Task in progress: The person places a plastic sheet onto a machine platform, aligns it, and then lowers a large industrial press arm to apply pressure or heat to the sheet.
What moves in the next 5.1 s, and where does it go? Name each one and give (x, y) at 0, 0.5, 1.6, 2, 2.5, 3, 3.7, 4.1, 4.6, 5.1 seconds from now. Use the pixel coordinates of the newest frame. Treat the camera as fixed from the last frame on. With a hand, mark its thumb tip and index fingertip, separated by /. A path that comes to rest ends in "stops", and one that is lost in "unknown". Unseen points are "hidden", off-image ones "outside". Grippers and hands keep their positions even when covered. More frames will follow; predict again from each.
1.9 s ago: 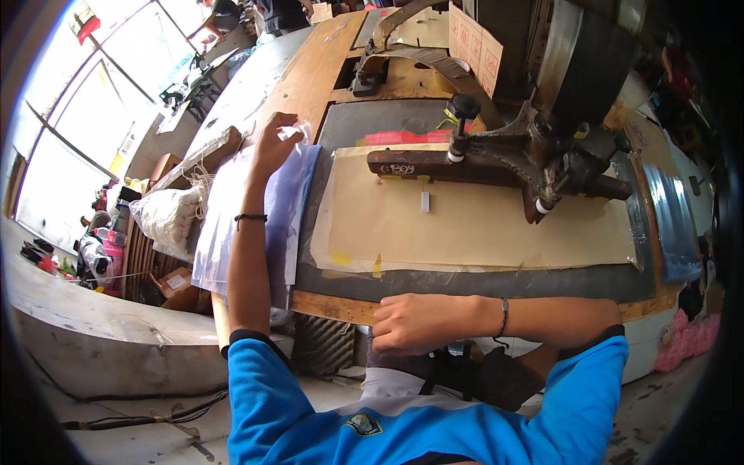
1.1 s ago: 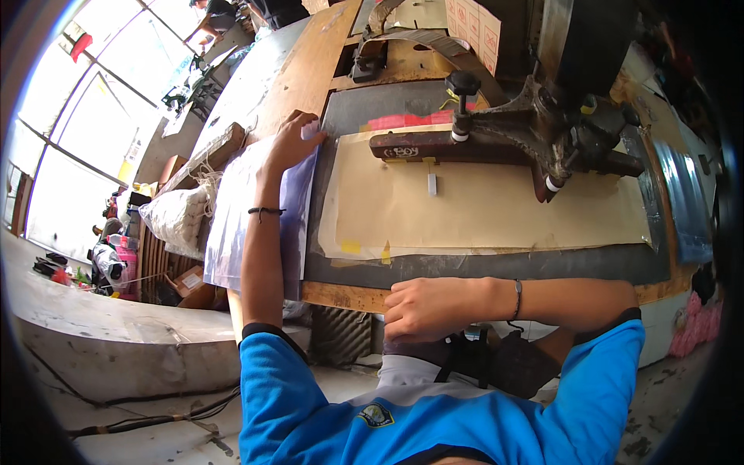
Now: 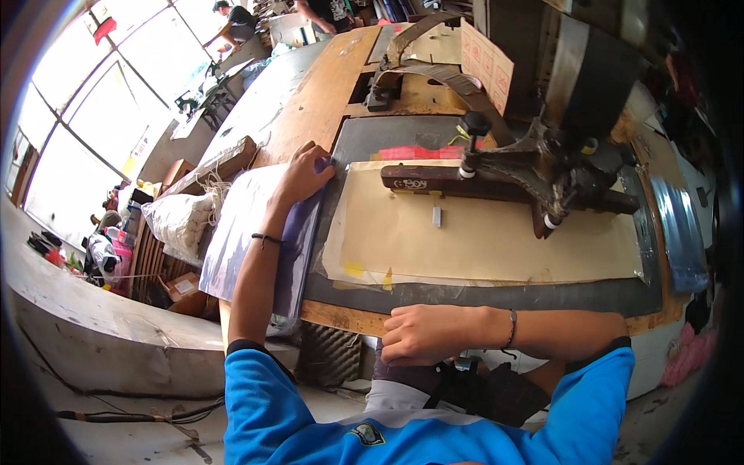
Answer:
clear plastic sheet: (260, 235) (260, 238) (265, 249) (270, 238) (271, 235) (269, 243) (263, 241) (263, 241) (242, 234) (432, 335)
left hand: (331, 169)/(325, 158) (330, 164)/(327, 154) (263, 229)/(274, 187) (289, 315)/(301, 270) (291, 314)/(295, 281) (284, 324)/(292, 294) (179, 205)/(187, 203) (122, 131)/(130, 128) (286, 263)/(286, 261) (491, 435)/(516, 421)
right hand: (395, 362)/(400, 358) (395, 364)/(404, 357) (398, 359)/(401, 354) (396, 357)/(406, 351) (391, 358)/(406, 351) (395, 357)/(406, 352) (389, 358)/(397, 353) (392, 357)/(389, 352) (396, 267)/(366, 254) (528, 335)/(521, 310)

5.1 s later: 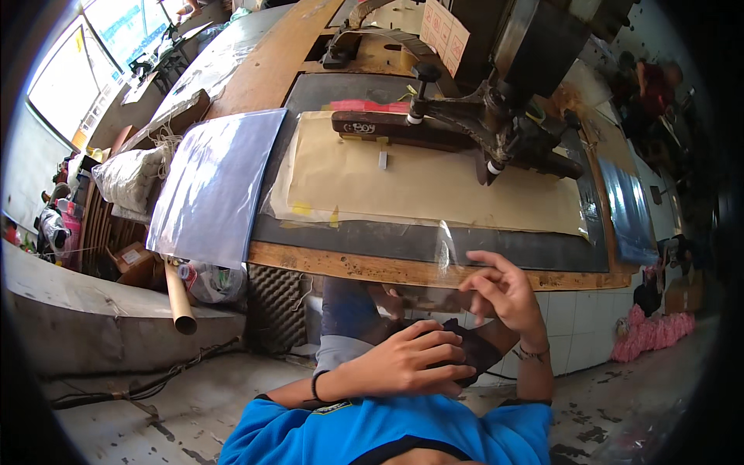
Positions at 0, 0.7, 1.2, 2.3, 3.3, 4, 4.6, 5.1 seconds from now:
clear plastic sheet: (378, 285) (436, 303) (441, 284) (435, 292) (441, 287) stops
left hand: (448, 380)/(472, 363) (406, 272)/(397, 218) (399, 247)/(389, 204) (396, 243)/(389, 202) (397, 240)/(391, 204) (390, 238)/(389, 212) (391, 242)/(391, 217) (391, 253)/(389, 221)
right hand: (475, 279)/(467, 257) (540, 271)/(547, 249) (543, 249)/(541, 233) (540, 238)/(541, 224) (543, 245)/(545, 229) (543, 256)/(548, 232) (541, 258)/(542, 236) (537, 259)/(536, 246)

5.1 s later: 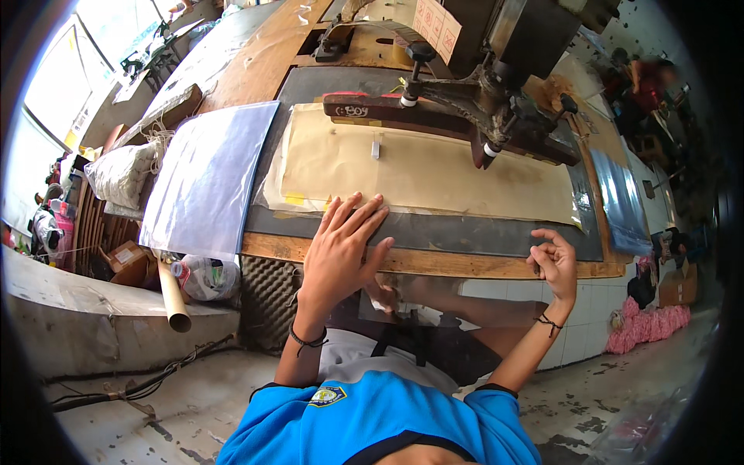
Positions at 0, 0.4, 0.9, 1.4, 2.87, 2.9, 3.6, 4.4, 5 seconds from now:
left hand: (387, 242)/(384, 209) (386, 237)/(382, 201) (382, 236)/(380, 205) (390, 229)/(380, 191) (391, 231)/(383, 202) stops
right hand: (533, 247)/(531, 234) (530, 240)/(527, 232) (528, 239)/(524, 234) (528, 231)/(529, 221) (540, 230)/(539, 228) stops

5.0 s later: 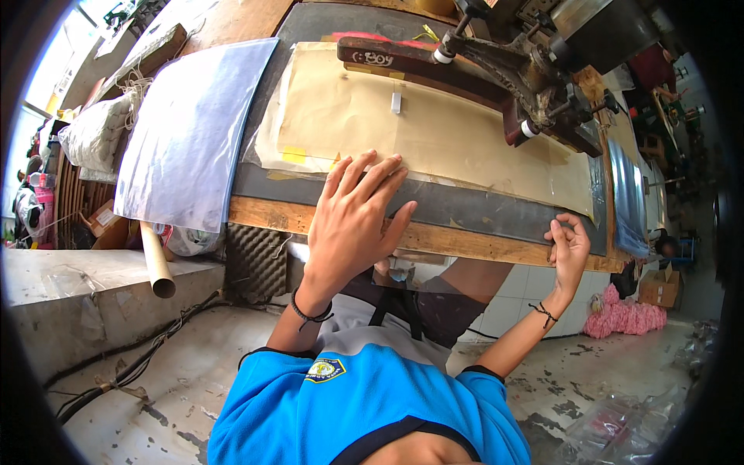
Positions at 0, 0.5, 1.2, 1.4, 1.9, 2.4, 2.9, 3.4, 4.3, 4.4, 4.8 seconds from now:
clear plastic sheet: (448, 241) (448, 243) (443, 245) (444, 247) (443, 247) (445, 244) (445, 241) (439, 236) (433, 232) (435, 231) (439, 231)
left hand: (409, 207)/(397, 170) (403, 206)/(401, 170) (396, 204)/(400, 171) (398, 204)/(399, 174) (390, 195)/(395, 168) (396, 196)/(398, 174) (394, 195)/(396, 175) (387, 200)/(395, 186) (324, 219)/(352, 213) (325, 215)/(354, 207) (353, 226)/(373, 208)
right hand: (554, 220)/(555, 217) (554, 219)/(556, 219) (556, 220)/(555, 218) (556, 221)/(553, 219) (547, 217)/(544, 215) (550, 254)/(545, 250) (553, 270)/(527, 263) (543, 253)/(516, 232) (539, 250)/(514, 228) (540, 250)/(515, 229) (543, 253)/(522, 227)

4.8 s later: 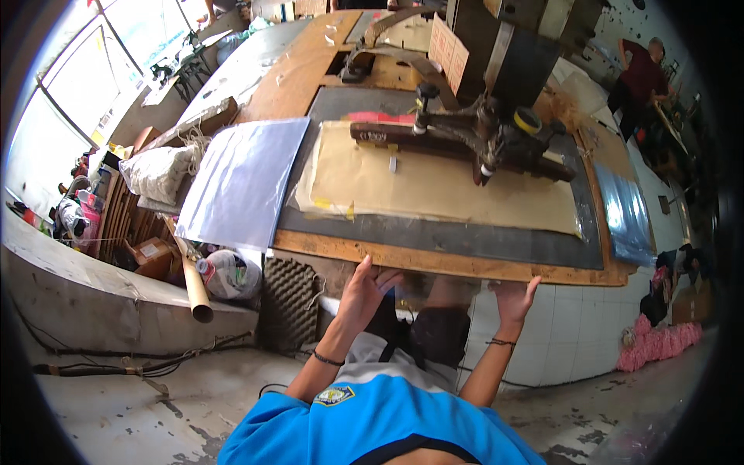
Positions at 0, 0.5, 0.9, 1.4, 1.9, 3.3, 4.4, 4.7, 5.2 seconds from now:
left hand: (366, 258)/(383, 247) (385, 257)/(404, 249) (398, 274)/(402, 251) (403, 288)/(402, 253) (405, 294)/(402, 262) (372, 222)/(372, 213) (387, 239)/(385, 208) (391, 239)/(388, 206) (408, 236)/(410, 208)
right hand: (541, 280)/(518, 258) (547, 289)/(519, 260) (531, 296)/(509, 273) (520, 292)/(509, 266) (516, 299)/(508, 267) (509, 304)/(500, 272) (522, 302)/(499, 281) (553, 268)/(542, 286) (533, 239)/(537, 246)

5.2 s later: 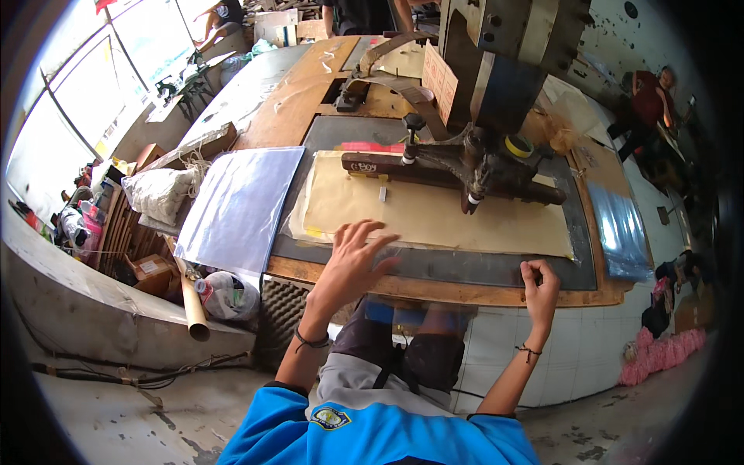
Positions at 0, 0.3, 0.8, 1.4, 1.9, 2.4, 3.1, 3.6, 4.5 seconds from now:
clear plastic sheet: (432, 291) (419, 291) (423, 292) (418, 295) (413, 291) (417, 279) (421, 278) (443, 259) (456, 263)
left hand: (396, 265)/(397, 238) (486, 424)/(491, 399) (470, 404)/(450, 409) (397, 404)/(393, 433) (373, 415)/(361, 454) (396, 253)/(398, 219) (404, 256)/(401, 222) (427, 236)/(424, 210) (449, 239)/(440, 234)
right hand: (522, 264)/(527, 271) (520, 263)/(525, 270) (525, 266)/(530, 274) (504, 253)/(512, 250) (484, 246)/(496, 222) (486, 246)/(495, 219) (492, 265)/(499, 236) (491, 235)/(498, 208) (483, 245)/(484, 247)

